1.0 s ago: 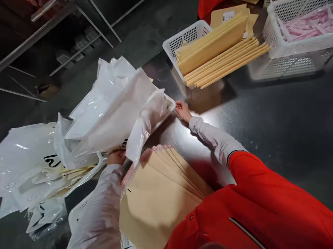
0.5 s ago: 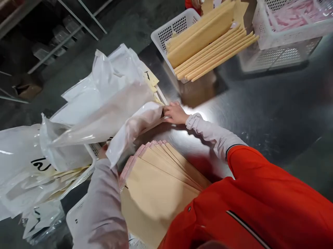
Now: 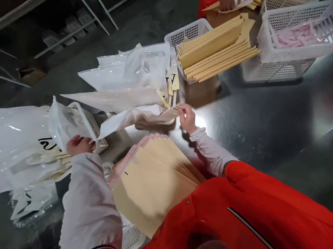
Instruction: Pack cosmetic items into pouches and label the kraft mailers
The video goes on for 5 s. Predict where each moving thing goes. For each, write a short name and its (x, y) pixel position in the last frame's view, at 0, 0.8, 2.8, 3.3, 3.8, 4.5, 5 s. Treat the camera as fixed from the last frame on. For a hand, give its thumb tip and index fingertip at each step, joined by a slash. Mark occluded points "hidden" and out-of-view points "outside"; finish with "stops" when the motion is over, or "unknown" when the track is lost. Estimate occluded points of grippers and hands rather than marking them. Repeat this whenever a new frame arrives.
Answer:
white basket of beauty pouches: (138, 97) (139, 108) stops
strip of shipping labels: hidden (177, 185) (127, 207) (100, 231) (121, 210) (128, 210) (137, 212)
cream pouch in clear plastic wrap: hidden hidden (120, 179) (137, 208) (139, 212) stops
right hand: (175, 109)/(175, 111) (164, 183)/(168, 178) (155, 147)/(147, 140) (177, 195)/(158, 188) (180, 195)/(160, 185) (145, 226)/(136, 208) (134, 208)/(144, 202)

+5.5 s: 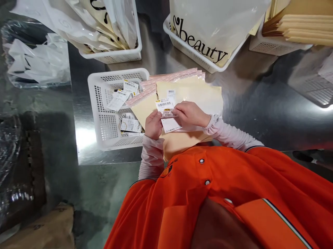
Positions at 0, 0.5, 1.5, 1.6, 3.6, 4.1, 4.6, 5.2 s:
strip of shipping labels: (168, 116) (168, 115) (159, 120) (157, 121) (159, 108) (162, 108) (181, 109) (219, 166)
cream pouch in clear plastic wrap: (191, 104) (191, 104) (189, 106) (188, 107) hidden hidden outside outside
left hand: (163, 109)/(164, 109) (163, 108)/(164, 108) (153, 113)/(152, 113) (151, 114)/(151, 114) (155, 101)/(154, 103) (159, 100)/(157, 102) (175, 103)/(173, 102) (215, 171)/(203, 154)
right hand: (171, 110)/(174, 114) (171, 110)/(174, 114) (181, 109)/(181, 111) (183, 106)/(183, 106) unknown

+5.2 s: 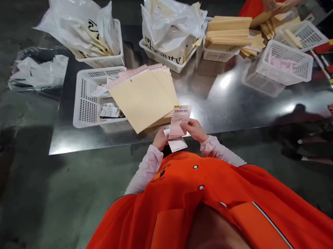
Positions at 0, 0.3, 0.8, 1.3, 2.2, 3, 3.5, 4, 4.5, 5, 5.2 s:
strip of shipping labels: (178, 126) (166, 146) (139, 149) (153, 136) (166, 133) (137, 104) (167, 115) (161, 123) (156, 137) (149, 117) (149, 119)
kraft mailer with pink flap: (139, 99) (139, 99) (139, 99) (139, 99) (139, 99) (178, 79) (206, 91) stops
kraft mailer with pink flap: hidden hidden hidden hidden hidden (147, 89) (147, 89) (147, 89) (147, 89) (157, 86) (190, 83)
white shipping label: hidden hidden hidden hidden (145, 105) (179, 94) (203, 97) (203, 97) (203, 97) (203, 97) hidden
white shipping label: hidden hidden hidden hidden hidden hidden hidden hidden (152, 101) (160, 98) (186, 96)
left hand: (177, 134)/(171, 126) (163, 148)/(155, 142) (127, 134)/(126, 132) (153, 137)/(151, 136) (171, 133)/(168, 135) (137, 113)/(132, 104) (168, 119)/(164, 115) (158, 114)/(156, 122) (161, 143)/(159, 144) (155, 126)/(153, 125) (155, 126)/(152, 122)
right hand: (180, 122)/(179, 124) (169, 148)/(167, 145) (149, 159)/(153, 156) (148, 136)/(152, 128) (136, 97)/(137, 93) (195, 83)/(199, 80) (163, 112)/(162, 110) (157, 112)/(158, 113) (160, 95)/(168, 84) (182, 87)/(184, 82) (211, 94)/(211, 90)

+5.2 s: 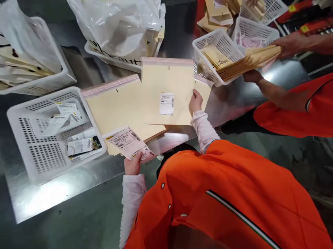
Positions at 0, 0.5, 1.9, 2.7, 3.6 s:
strip of shipping labels: (131, 145) (142, 143) hidden (140, 141) (144, 149)
kraft mailer with pink flap: (167, 92) (191, 94) (185, 99) (185, 99) hidden
kraft mailer with pink flap: (121, 113) (121, 113) (121, 113) (181, 99) (175, 97)
white shipping label: (166, 104) (188, 102) (183, 105) hidden hidden
white shipping label: hidden hidden (133, 122) (178, 107) (174, 105)
left hand: (141, 150)/(136, 145) (152, 149)/(148, 147) unknown
right hand: (193, 95)/(191, 89) (181, 108)/(181, 102) (130, 110)/(131, 97) (168, 116)/(172, 101) (123, 115)/(124, 112)

